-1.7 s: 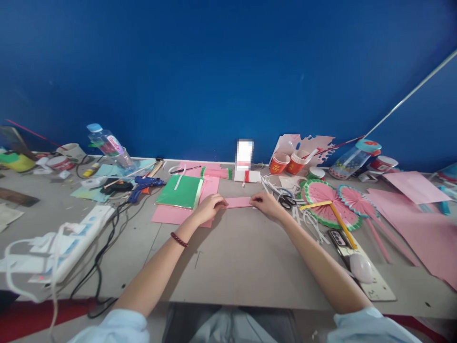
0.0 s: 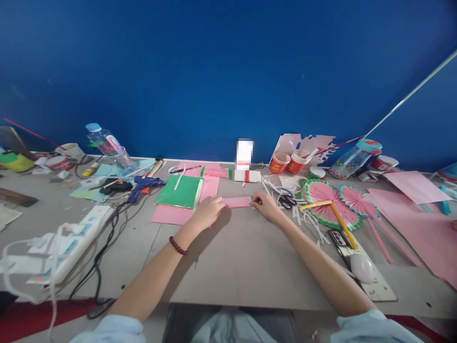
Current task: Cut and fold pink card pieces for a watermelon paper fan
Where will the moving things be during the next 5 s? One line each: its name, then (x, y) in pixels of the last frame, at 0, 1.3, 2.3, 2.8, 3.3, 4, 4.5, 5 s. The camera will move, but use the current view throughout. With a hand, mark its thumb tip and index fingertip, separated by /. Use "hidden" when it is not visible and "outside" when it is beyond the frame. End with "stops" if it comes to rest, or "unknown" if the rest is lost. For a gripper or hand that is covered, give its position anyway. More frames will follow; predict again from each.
left hand: (222, 207)/(226, 209) (237, 225)/(237, 217) (225, 215)/(231, 212) (226, 209)/(228, 212) (227, 204)/(231, 205) (222, 195)/(222, 192) (220, 192)/(219, 192) (236, 209)/(238, 210)
right hand: (252, 204)/(254, 205) (247, 219)/(242, 208) (247, 221)/(241, 207) (251, 209)/(247, 207) (252, 204)/(248, 203) (254, 201)/(255, 198) (255, 201)/(256, 199) (255, 209)/(250, 210)

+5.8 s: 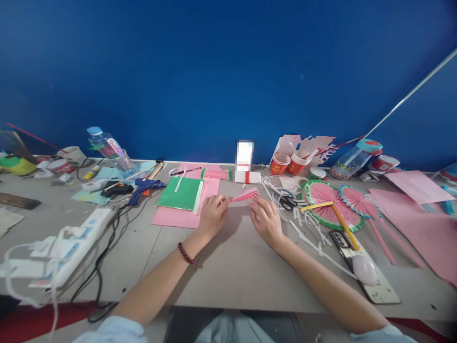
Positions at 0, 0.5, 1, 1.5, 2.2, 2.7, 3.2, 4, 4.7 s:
folded pink card with green edges: (242, 196) (241, 198) (240, 205) stops
left hand: (225, 205)/(232, 201) (227, 204)/(234, 200) (224, 209)/(227, 214) (223, 209)/(229, 211) stops

